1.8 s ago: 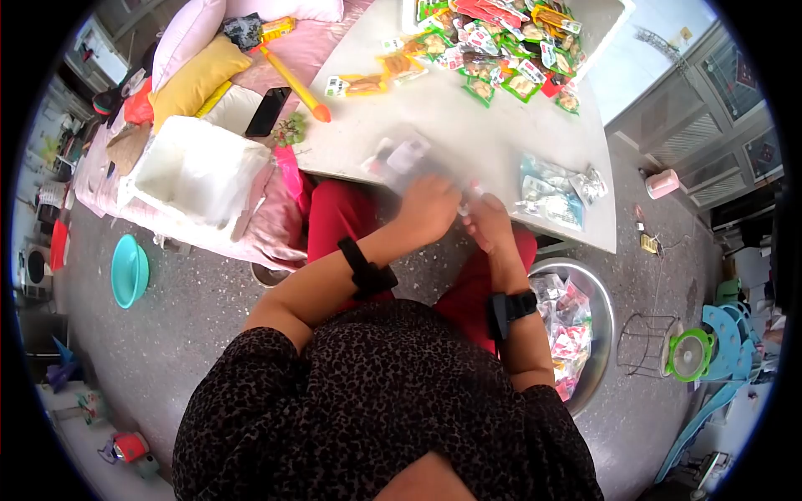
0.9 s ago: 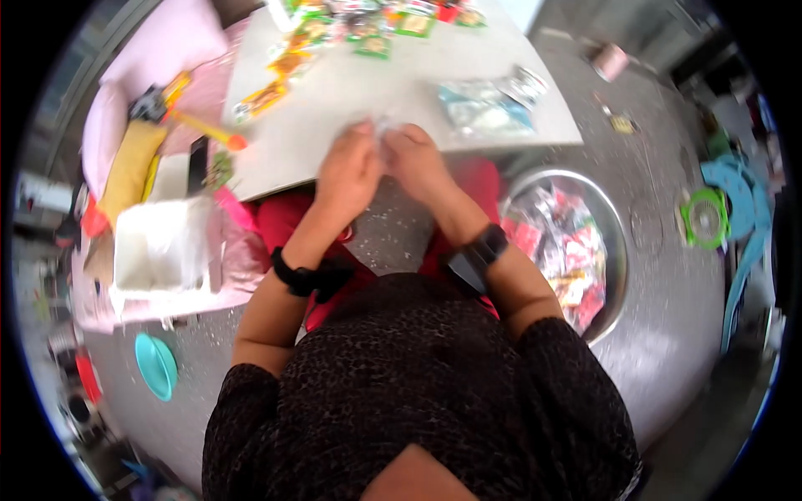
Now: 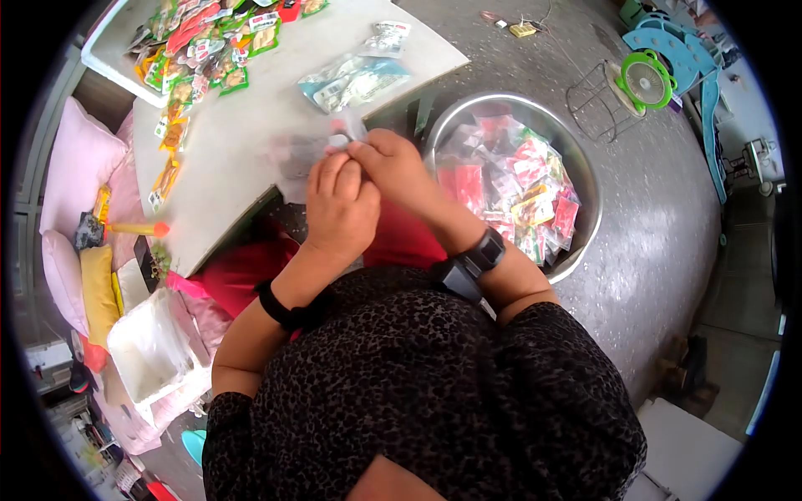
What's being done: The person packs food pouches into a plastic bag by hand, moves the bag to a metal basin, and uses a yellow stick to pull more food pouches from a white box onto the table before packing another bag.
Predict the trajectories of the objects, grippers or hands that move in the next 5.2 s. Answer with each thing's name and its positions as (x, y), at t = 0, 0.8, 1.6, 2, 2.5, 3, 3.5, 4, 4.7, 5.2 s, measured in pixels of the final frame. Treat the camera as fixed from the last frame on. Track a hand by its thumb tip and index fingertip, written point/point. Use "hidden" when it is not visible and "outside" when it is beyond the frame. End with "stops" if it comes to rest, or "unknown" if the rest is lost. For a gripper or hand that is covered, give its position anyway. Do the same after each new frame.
yellow stick with orange ends: (133, 228) (133, 228) (133, 228) (133, 228) (133, 228) (133, 230) (131, 223) (187, 198) (234, 139) (254, 114)
clear plastic bag of food pouches: (316, 153) (536, 206) (527, 251) (522, 248) hidden hidden hidden hidden hidden hidden
orange food pouch: (174, 132) (174, 132) (174, 132) (174, 132) (174, 132) (174, 132) (174, 132) (174, 132) (174, 132) (178, 152)
left hand: (374, 193)/(369, 180) (289, 246)/(285, 242) (288, 259)/(284, 257) (286, 255)/(284, 254) (248, 256)/(246, 252) (163, 239)/(153, 241) (157, 219)/(149, 224) (248, 257)/(224, 234) (230, 276)/(221, 266) (230, 272)/(223, 266)
right hand: (353, 145)/(360, 156) (559, 191)/(563, 199) (554, 240)/(554, 244) (553, 226)/(555, 227) (419, 141)/(416, 134) (358, 157)/(352, 152) (356, 157)/(351, 153) (256, 207)/(254, 192) (300, 185)/(291, 165) (349, 186)/(343, 160)

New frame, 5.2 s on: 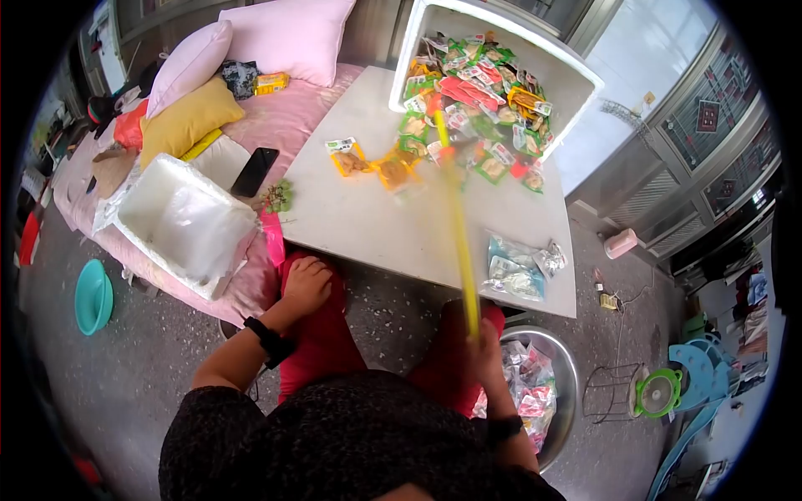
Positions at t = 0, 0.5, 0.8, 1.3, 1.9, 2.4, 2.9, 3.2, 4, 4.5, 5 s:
yellow stick with orange ends: (459, 223) (483, 240) (477, 256) (491, 181) (479, 219) (484, 218) (499, 236) (542, 181) (484, 237) (470, 227) (515, 230)
dark food pouch with white label: hidden (446, 163) (433, 163) (430, 166) (421, 183) (391, 221) stops
red food pouch: (467, 91) (467, 91) (467, 91) (463, 94) (439, 142) (427, 177) stops
red food pouch: hidden hidden hidden hidden hidden hidden (452, 198) (455, 228) stops
green food pouch: hidden hidden hidden hidden hidden hidden (450, 223) (442, 248) stops
right hand: (472, 339)/(484, 321) (479, 331)/(488, 314) (485, 355)/(492, 338) (489, 245)/(498, 232) (482, 318)/(493, 301) (491, 297)/(500, 281) (497, 334)/(506, 319) (531, 242)/(539, 232) (483, 331)/(492, 315) (478, 305)/(485, 289) (506, 317)/(514, 302)

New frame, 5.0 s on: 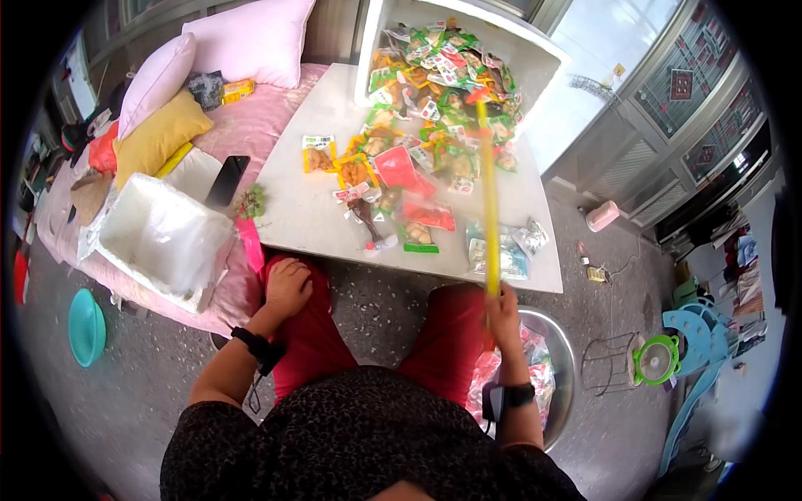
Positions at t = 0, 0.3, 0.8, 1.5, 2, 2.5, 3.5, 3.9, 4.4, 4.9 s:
yellow stick with orange ends: (490, 210) (506, 204) (520, 231) (515, 238) (507, 221) (512, 211) (512, 177) (499, 131) (456, 208) (471, 137)
right hand: (489, 298)/(496, 282) (501, 269)/(508, 258) (502, 310)/(511, 298) (501, 312)/(511, 299) (498, 287)/(507, 274) (504, 276)/(511, 266) (505, 242)/(513, 231) (484, 173)/(488, 168) (462, 284)/(468, 270) (469, 197)/(474, 187)

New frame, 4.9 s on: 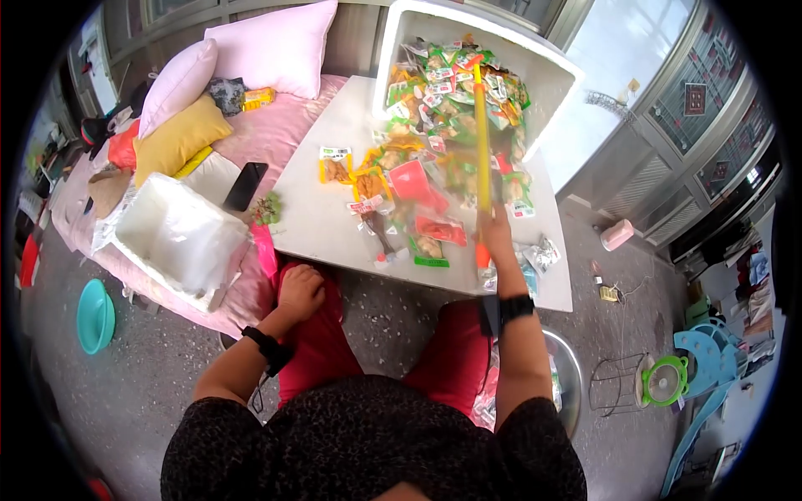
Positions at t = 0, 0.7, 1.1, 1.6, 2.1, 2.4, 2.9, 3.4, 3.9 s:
yellow stick with orange ends: (484, 153) (457, 195) (462, 163) (439, 158) (455, 175) (438, 147) (440, 200) (449, 181) (450, 237)
dark food pouch with white label: hidden hidden hidden hidden hidden hidden (384, 114) (345, 138) (345, 138)
right hand: (481, 213)/(486, 203) (472, 272)/(479, 257) (472, 235)/(479, 219) (454, 226)/(462, 212) (472, 252)/(479, 237) (457, 201)/(464, 192) (471, 283)/(478, 265) (475, 243)/(481, 230) (479, 335)/(487, 316)

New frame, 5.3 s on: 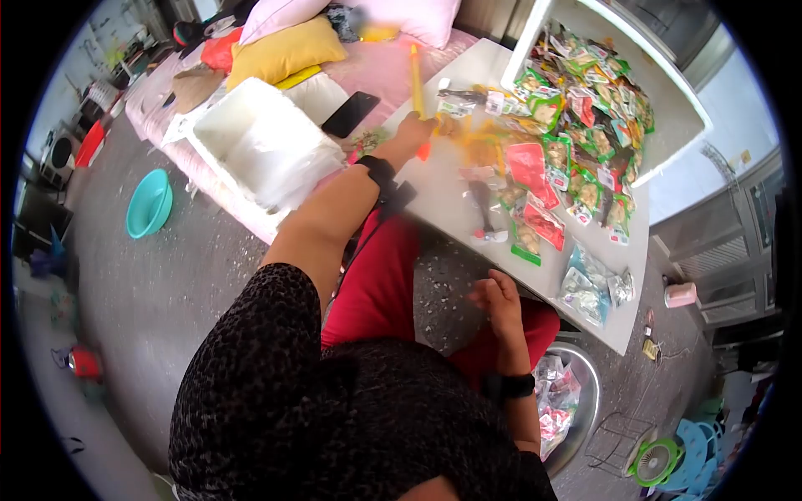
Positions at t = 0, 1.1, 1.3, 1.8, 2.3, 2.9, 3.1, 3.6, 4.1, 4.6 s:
clear plastic bag: hidden (293, 173) (334, 162) (473, 283) (463, 226) (453, 212) (448, 205) (445, 196) (447, 194) (460, 203)
dark food pouch with white label: (482, 200) (482, 200) (482, 200) (482, 200) (482, 200) (482, 200) (482, 200) (485, 202) (525, 233) (508, 249)
left hand: (434, 124)/(422, 118) (289, 146)/(284, 154) (329, 157)/(335, 164) (459, 248)/(483, 248) (420, 186)/(416, 174) (468, 238)/(465, 235) (459, 219)/(458, 222) (456, 208)/(456, 194) (468, 217)/(470, 208) (488, 231)/(485, 228)
right hand: (490, 282)/(490, 272) (505, 290)/(503, 281) (503, 287)/(502, 277) (502, 284)/(492, 270) (498, 235)/(499, 238) (488, 225)/(485, 222) (490, 224)/(492, 220) (484, 242)/(491, 229) (545, 268)/(540, 266) (539, 263)/(530, 262)

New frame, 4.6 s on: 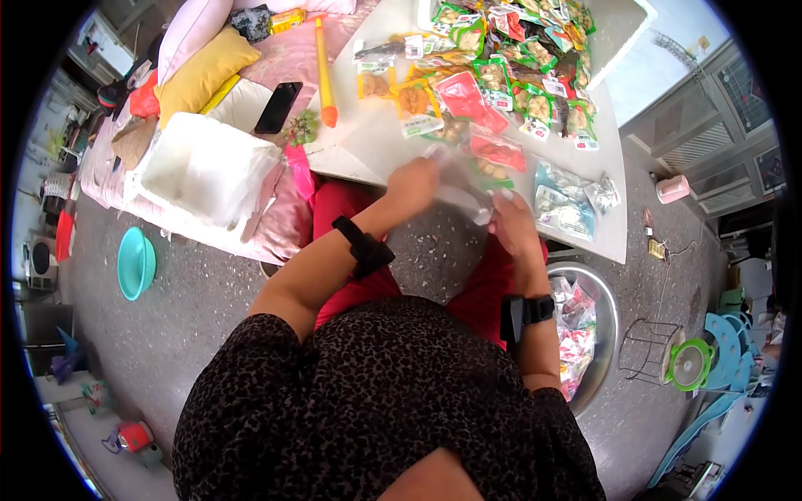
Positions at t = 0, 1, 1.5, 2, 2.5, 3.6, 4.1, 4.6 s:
clear plastic bag: (399, 157) (403, 144) (396, 137) (393, 139) (395, 141) (392, 149) (394, 149) (404, 161)
dark food pouch with white label: (456, 188) (402, 134) (403, 129) (400, 131) (393, 134) (384, 127) (384, 132) hidden
dark food pouch with white label: (559, 110) (559, 110) (562, 107) (562, 117) (526, 144) (401, 157) (388, 153) hidden
left hand: (436, 175)/(432, 172) (435, 176)/(436, 169) (434, 176)/(434, 173) (432, 179)/(436, 167) (428, 171)/(430, 167) (436, 177)/(437, 175) (438, 177)/(438, 178) (423, 129)/(419, 126)
right hand: (495, 192)/(486, 193) (484, 157)/(482, 150) (558, 128)/(574, 132) (565, 138)/(573, 141) (541, 195)/(555, 182) (444, 198)/(451, 179) (435, 181)/(432, 181) (449, 182)/(448, 178)

